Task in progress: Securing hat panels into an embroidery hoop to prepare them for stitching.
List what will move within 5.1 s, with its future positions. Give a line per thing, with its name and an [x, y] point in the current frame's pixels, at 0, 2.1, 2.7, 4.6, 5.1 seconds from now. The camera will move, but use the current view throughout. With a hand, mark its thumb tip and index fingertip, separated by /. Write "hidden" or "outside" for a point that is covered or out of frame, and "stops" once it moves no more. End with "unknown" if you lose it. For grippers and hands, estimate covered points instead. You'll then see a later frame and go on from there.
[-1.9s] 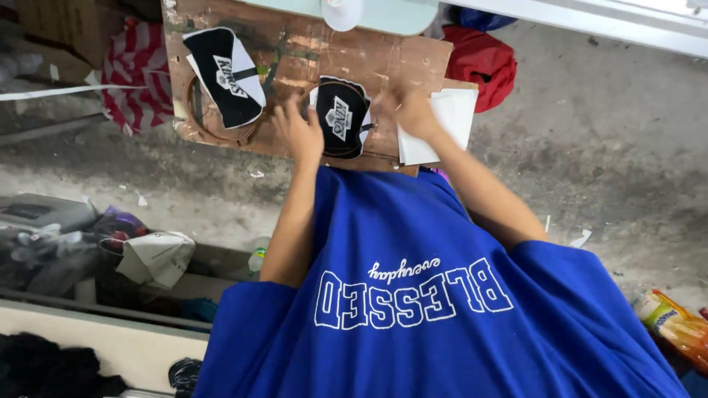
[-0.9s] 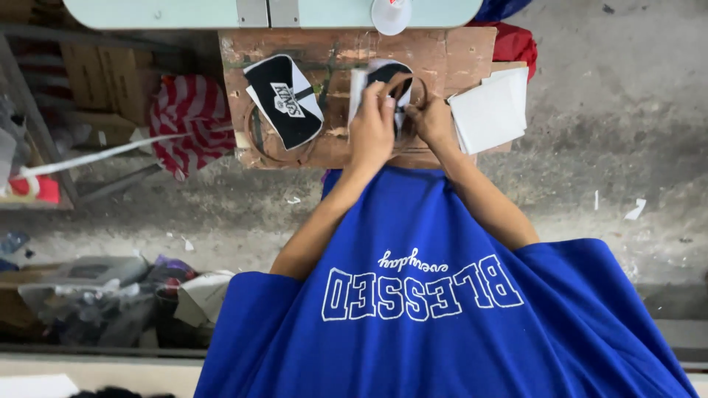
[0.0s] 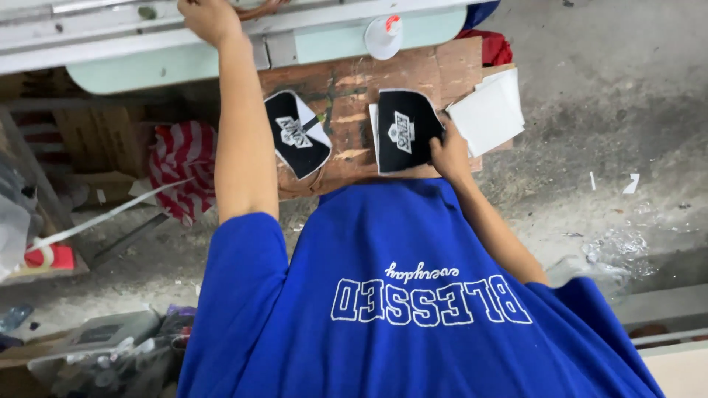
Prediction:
black hat panel with Kings logo: [297, 133] [297, 133] [316, 104] outside outside
brown embroidery hoop: [250, 6] hidden hidden outside outside
left hand: outside [335, 167]/[330, 165] [349, 134]/[346, 132] [512, 2]/[508, 1] outside
right hand: [437, 141]/[435, 120] outside [388, 128]/[386, 97] outside outside

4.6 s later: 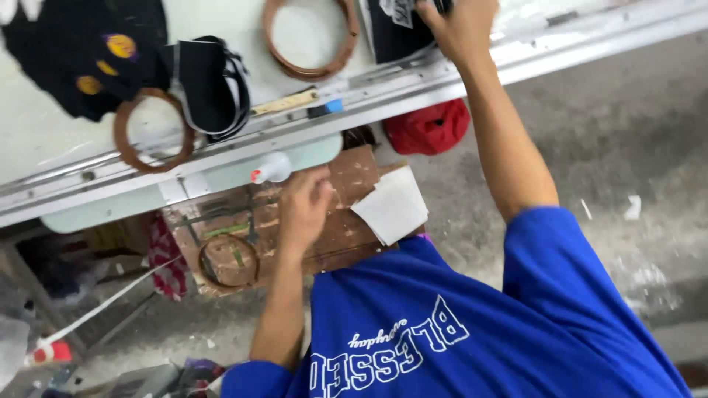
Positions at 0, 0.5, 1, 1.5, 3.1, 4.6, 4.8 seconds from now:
black hat panel with Kings logo: [398, 22] [405, 55] [405, 55] hidden hidden hidden hidden
plain black hat panel: [206, 84] [191, 76] [348, 168] [399, 209] [337, 223] stops
stack of black hat panels with white lining: [219, 91] [219, 91] [219, 91] [204, 72] hidden [208, 313] [197, 314]
left hand: [324, 178]/[327, 173] [221, 87]/[217, 100] [365, 213]/[370, 204] [242, 76]/[225, 65] [180, 96]/[167, 91] [216, 339]/[205, 344] [200, 340]/[198, 324]
right hand: [421, 10]/outside [395, 144]/[398, 122] [374, 179]/[367, 154] [415, 222]/[416, 216] [368, 214]/[388, 199] [236, 320]/[233, 276] [224, 321]/[223, 280]

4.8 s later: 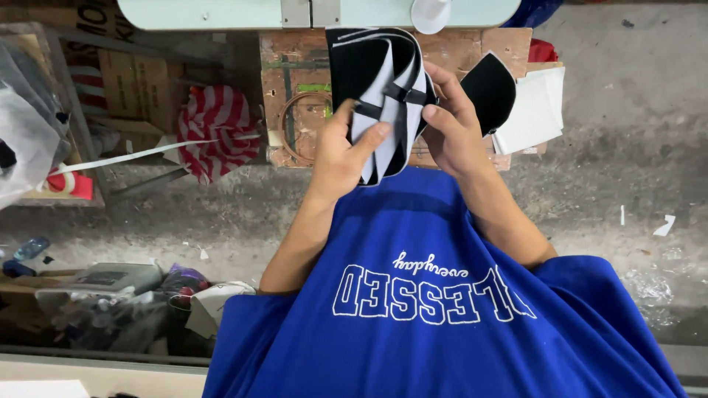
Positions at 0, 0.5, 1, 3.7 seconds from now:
stack of black hat panels with white lining: [378, 97] [380, 87] [421, 60] hidden
left hand: [385, 124]/[372, 114] [349, 105]/[345, 88] [408, 102]/[399, 100] [487, 97]/[484, 86]
right hand: [423, 108]/[421, 66] [433, 89]/[433, 92] [446, 88]/[449, 79] outside

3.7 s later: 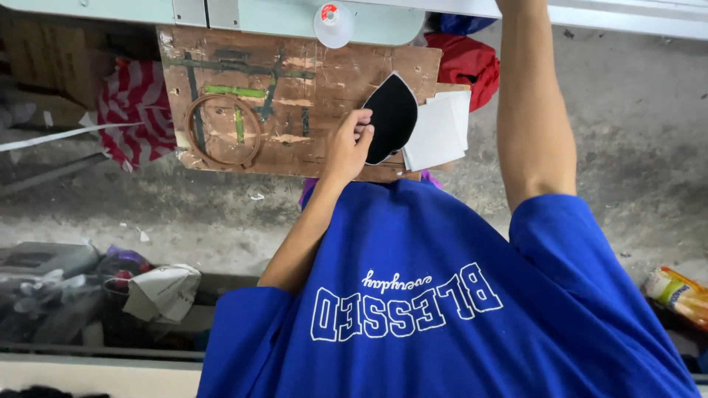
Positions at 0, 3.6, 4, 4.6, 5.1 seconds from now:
thin brown inner hoop ring: [225, 130] [230, 126] [284, 118] [297, 108] [297, 108]
plain black hat panel: [389, 118] [377, 121] [377, 121] [285, 169] [218, 155]
left hand: [371, 125]/[370, 114] [241, 165]/[244, 158] [268, 159]/[278, 150] [248, 150]/[253, 148] [192, 138]/[191, 136]

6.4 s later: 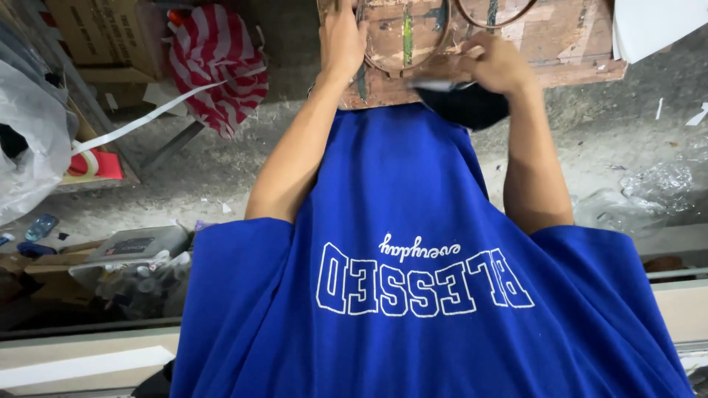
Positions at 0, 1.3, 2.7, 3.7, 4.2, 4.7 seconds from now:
plain black hat panel: [462, 103] [452, 81] [415, 38] [416, 20] [417, 12] [413, 24]
left hand: [358, 21]/outside [371, 20]/[370, 2] [404, 4]/[396, 2] outside outside [400, 20]/outside
right hand: [457, 62]/[465, 50] [465, 24]/[473, 8] outside outside unknown

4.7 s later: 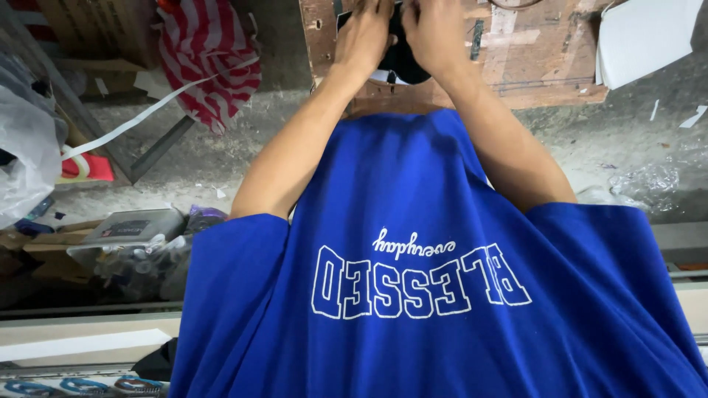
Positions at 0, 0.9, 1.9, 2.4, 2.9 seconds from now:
left hand: [384, 40]/outside [387, 54]/[385, 3] [377, 72]/[385, 16] [381, 71]/[384, 16] [382, 76]/[385, 15]
right hand: [405, 12]/[402, 17] [400, 62]/[405, 23] [396, 75]/[400, 16] [398, 69]/[399, 16] [396, 77]/[401, 16]

